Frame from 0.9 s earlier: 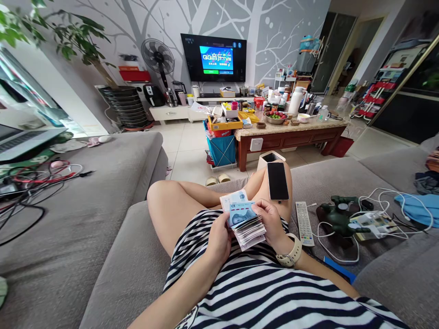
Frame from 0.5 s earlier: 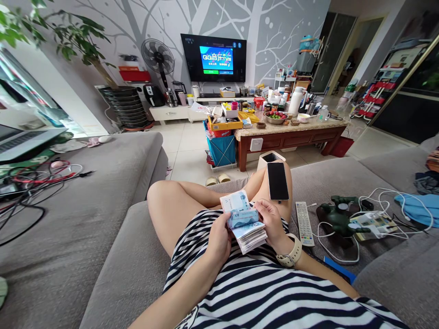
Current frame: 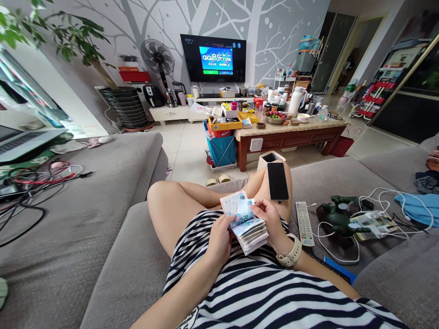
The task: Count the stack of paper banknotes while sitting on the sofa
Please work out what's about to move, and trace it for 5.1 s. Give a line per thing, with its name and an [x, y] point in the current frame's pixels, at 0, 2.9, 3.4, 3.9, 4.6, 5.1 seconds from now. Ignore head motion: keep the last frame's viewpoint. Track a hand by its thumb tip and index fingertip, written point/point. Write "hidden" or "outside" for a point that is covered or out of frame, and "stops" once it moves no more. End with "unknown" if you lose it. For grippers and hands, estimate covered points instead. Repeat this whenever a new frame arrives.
stack of paper banknotes: [244, 222] [242, 219] [240, 220] [243, 213] [248, 223] [247, 224]
left hand: [237, 215]/[238, 215] [224, 203]/[228, 207] [224, 206]/[229, 206] [231, 204]/[235, 205] [241, 214]/[243, 214] [239, 213]/[241, 217]

